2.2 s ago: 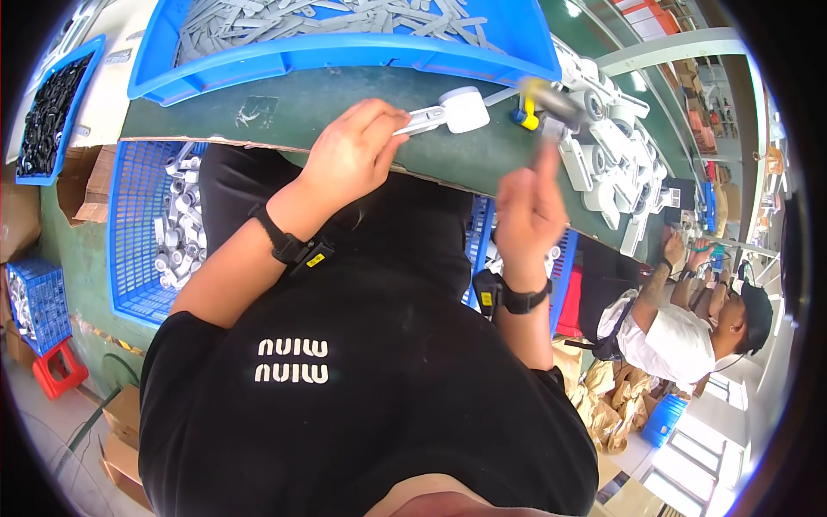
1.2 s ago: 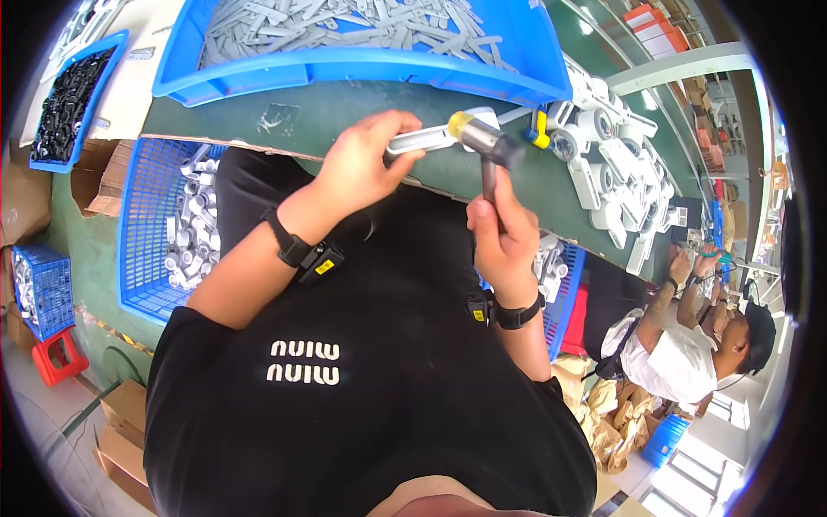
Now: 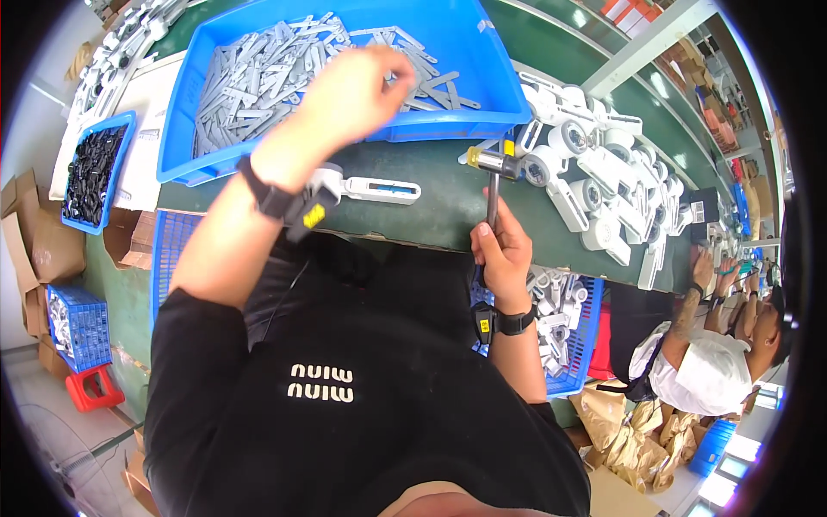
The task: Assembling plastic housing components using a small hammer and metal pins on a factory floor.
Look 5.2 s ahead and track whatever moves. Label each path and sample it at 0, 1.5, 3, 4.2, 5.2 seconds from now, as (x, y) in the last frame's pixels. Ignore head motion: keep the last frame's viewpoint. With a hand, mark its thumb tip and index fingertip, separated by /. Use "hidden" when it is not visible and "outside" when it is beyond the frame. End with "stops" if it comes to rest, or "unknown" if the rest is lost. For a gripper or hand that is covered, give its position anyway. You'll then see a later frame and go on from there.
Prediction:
small hammer with yellow and black tips: (494, 189) (460, 166) (432, 150) (486, 198) (480, 204)
white plastic fan housing: (355, 189) (355, 189) (373, 189) (358, 181) (388, 194)
gray plastic strip: hidden (382, 220) (392, 186) (410, 189) (382, 182)
left hand: (407, 84)/(406, 80) (362, 222)/(369, 216) (374, 191)/(364, 188) (393, 192)/(393, 189) (377, 231)/(395, 220)
right hand: (479, 225)/(486, 189) (424, 201)/(412, 196) (414, 182)/(420, 182) (475, 248)/(483, 208) (474, 249)/(484, 212)

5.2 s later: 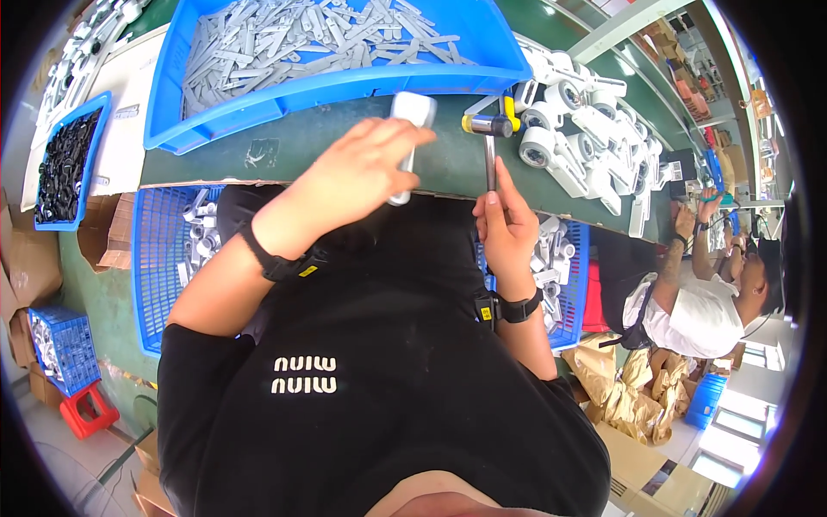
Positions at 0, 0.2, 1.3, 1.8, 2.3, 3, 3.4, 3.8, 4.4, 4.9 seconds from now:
small hammer with yellow and black tips: (490, 153) (470, 153) (463, 134) (422, 142) (507, 138) (577, 182) (544, 162) (429, 150) (473, 125) (490, 132)
white plastic fan housing: (408, 140) (403, 127) (403, 129) (392, 134) (393, 136) (183, 214) (197, 213) (191, 249) hidden hidden
white plastic fan housing: (552, 163) (552, 163) (552, 163) (552, 163) (552, 163) (560, 165) (512, 156) (399, 155) (389, 157) (379, 157)
gray plastic strip: (393, 133) (386, 132) (378, 136) (369, 140) (371, 142) hidden hidden hidden hidden hidden
left hand: (394, 180)/(413, 168) (365, 154)/(372, 140) (375, 147)/(372, 127) (373, 145)/(361, 110) (362, 152)/(364, 137) (165, 244)/(170, 230) (167, 242)/(176, 217) (176, 268)/(180, 262) (135, 180)/(148, 166) (240, 67)/(250, 63)
right hand: (487, 196)/(494, 160) (473, 195)/(477, 158) (463, 181)/(473, 134) (444, 186)/(437, 139) (491, 174)/(507, 138) (570, 187)/(587, 177) (533, 177)/(545, 162) (439, 172)/(446, 146) (447, 170)/(446, 150) (460, 165)/(459, 142)

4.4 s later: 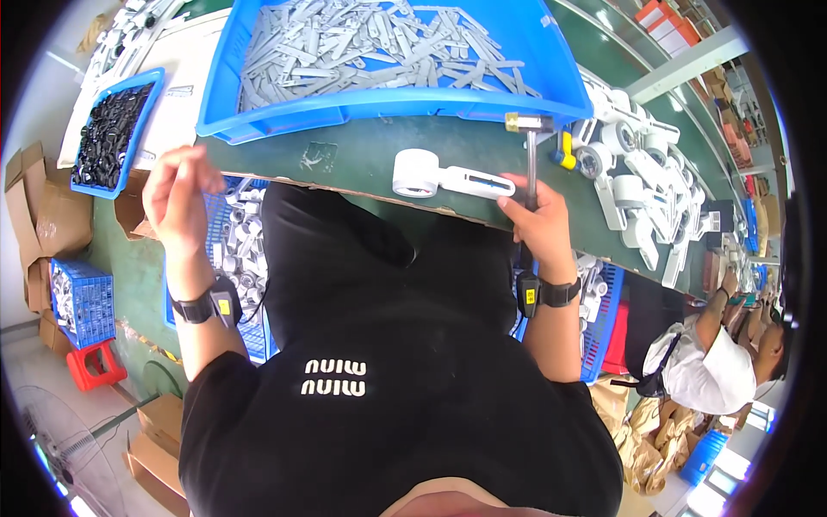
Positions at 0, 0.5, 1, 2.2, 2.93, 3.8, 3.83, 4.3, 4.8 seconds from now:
small hammer with yellow and black tips: (531, 158) (547, 166) (550, 177) (559, 158) (508, 153) (497, 149) (497, 149) (567, 215) (548, 195)
white plastic fan housing: (447, 178) (438, 178) (438, 178) (452, 174) (450, 176) (425, 169) (424, 170) (433, 173) (434, 173)
gray plastic strip: hidden hidden hidden (478, 171) (470, 178) (483, 181) (482, 182) (491, 184) (491, 184)
left hand: (187, 164)/(202, 153) (303, 64)/(314, 60) (336, 61)/(340, 50) (455, 186)/(461, 120) (454, 188)/(447, 174) (469, 189)/(475, 182) (469, 188)/(476, 181) (465, 183)/(474, 181) (466, 181)/(474, 176)
right hand: (500, 199)/(501, 179) (514, 196)/(515, 172) (509, 203)/(512, 180) (513, 178)/(506, 176) (494, 179)/(493, 175) (489, 178)/(488, 179) (490, 180)/(489, 177) (556, 255)/(577, 222) (554, 240)/(561, 203)

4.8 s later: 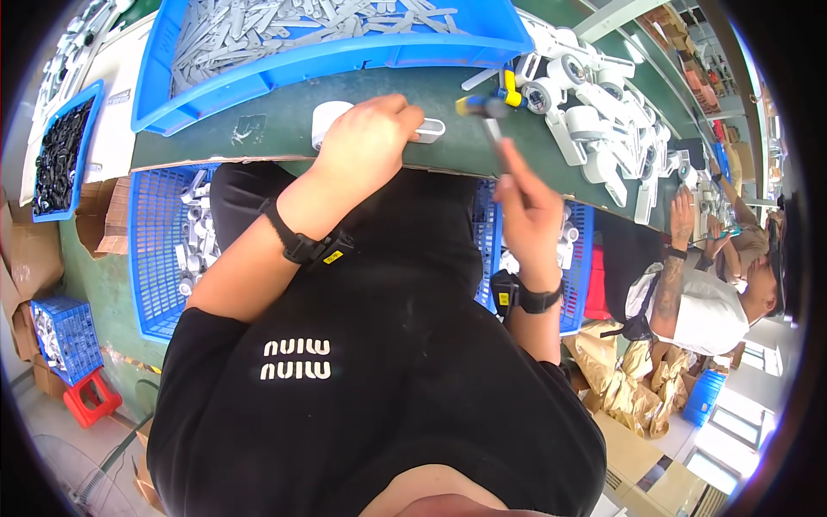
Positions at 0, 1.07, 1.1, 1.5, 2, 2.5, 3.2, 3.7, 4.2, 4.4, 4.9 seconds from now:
small hammer with yellow and black tips: (492, 132) (426, 123) (416, 133) (425, 127) (527, 108) (443, 120) (454, 119) (399, 140) (435, 131) (487, 108) (490, 104)
white plastic fan housing: (368, 127) (409, 113) (407, 114) (408, 113) (413, 112) (411, 113) (408, 116) (407, 115) (404, 120) (392, 117) (323, 114)
gray plastic strip: (429, 128) (371, 122) (366, 125) (374, 120) (390, 116) (387, 116) (371, 123) (358, 129) (367, 125) (352, 124) hidden
left hand: (402, 129)/(410, 123) (382, 134)/(364, 102) (383, 135)/(364, 103) (379, 133)/(370, 111) (384, 131)/(378, 120) (382, 131)/(373, 121) (380, 133)/(347, 87) (379, 134)/(341, 79) (369, 145)/(340, 89) (350, 140)/(321, 91) (390, 120)/(397, 89)
right hand: (506, 178)/(508, 138) (458, 165)/(451, 127) (448, 166)/(436, 130) (446, 170)/(435, 133) (498, 167)/(510, 124) (459, 163)/(457, 121) (460, 171)/(462, 129) (416, 178)/(402, 131) (434, 175)/(436, 131) (478, 151)/(487, 112) (484, 138)/(488, 102)

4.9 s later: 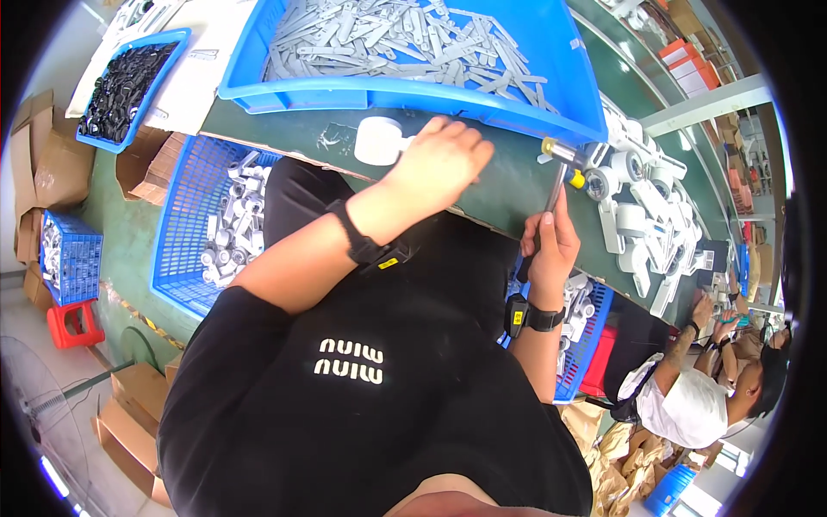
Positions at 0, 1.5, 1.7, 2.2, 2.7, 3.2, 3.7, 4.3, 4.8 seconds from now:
small hammer with yellow and black tips: (558, 184) (541, 142) (526, 137) (504, 140) (505, 147) (497, 145) (498, 142) (520, 206) (563, 204)
white plastic fan housing: (407, 145) (432, 150) (427, 154) (430, 171) (438, 172) (442, 172) (421, 163) stops
gray plastic strip: hidden (481, 164) (463, 162) (456, 172) (458, 172) (458, 172) (470, 173) (475, 177) (477, 178)
left hand: (470, 174)/(486, 148) (442, 147)/(451, 111) (435, 164)/(442, 120) (442, 182)/(441, 149) (447, 184)/(436, 165) (444, 177)/(442, 163) (456, 180)/(456, 179) (456, 178)/(454, 175) (455, 177)/(459, 172)
right hand: (545, 213)/(557, 181) (507, 170)/(504, 165) (497, 168)/(496, 166) (482, 174)/(482, 175) (479, 171)/(483, 173) (476, 174)/(479, 177) (477, 178)/(480, 171) (515, 249)/(527, 214) (537, 246)/(557, 209)

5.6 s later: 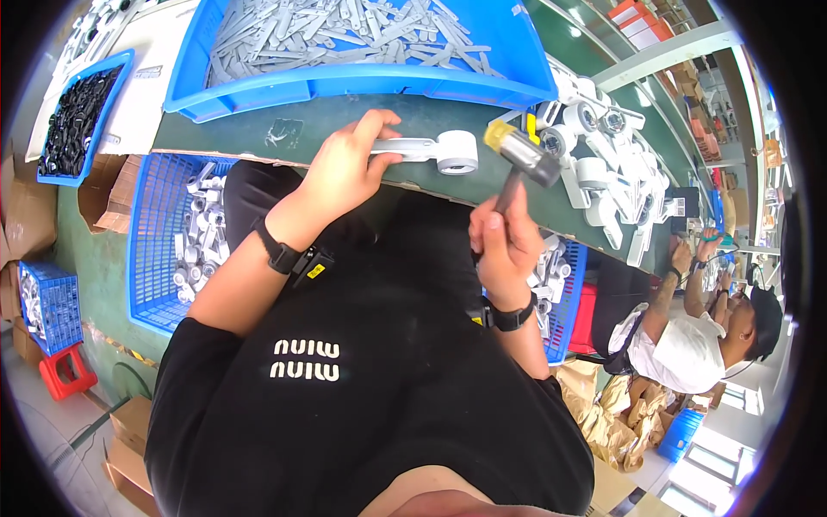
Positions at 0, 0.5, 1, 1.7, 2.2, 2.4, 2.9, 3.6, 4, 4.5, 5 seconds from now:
small hammer with yellow and black tips: (513, 181) (437, 167) (493, 161) (523, 163) (449, 174) (477, 179) (575, 184) (566, 147) (440, 148) (512, 162) (488, 137)
white plastic fan housing: (426, 150) (425, 149) (430, 149) (431, 151) (424, 150) (428, 151) (397, 158) (182, 264) hidden hidden hidden
white plastic fan housing: (600, 182) (600, 182) (600, 182) (600, 182) (600, 182) (600, 182) (600, 182) (558, 159) (478, 155) (477, 155) (414, 158)
gray plastic strip: (401, 146) (391, 145) (411, 149) (411, 147) (394, 148) (398, 147) (372, 159) hidden hidden hidden hidden
left hand: (394, 155)/(394, 121) (395, 156)/(393, 120) (396, 156)/(397, 145) (396, 154)/(397, 143) (396, 156)/(395, 125) (399, 159)/(396, 122) (359, 168)/(362, 149) (190, 273)/(189, 274) (206, 229)/(203, 227) (281, 125)/(283, 118) (319, 43)/(326, 37)
right hand: (485, 215)/(497, 173) (456, 201)/(450, 162) (483, 212)/(492, 171) (497, 214)/(514, 171) (460, 210)/(458, 169) (463, 215)/(467, 172) (553, 198)/(567, 183) (564, 163)/(579, 146) (458, 163)/(471, 129) (499, 187)/(511, 171) (460, 174)/(462, 146)

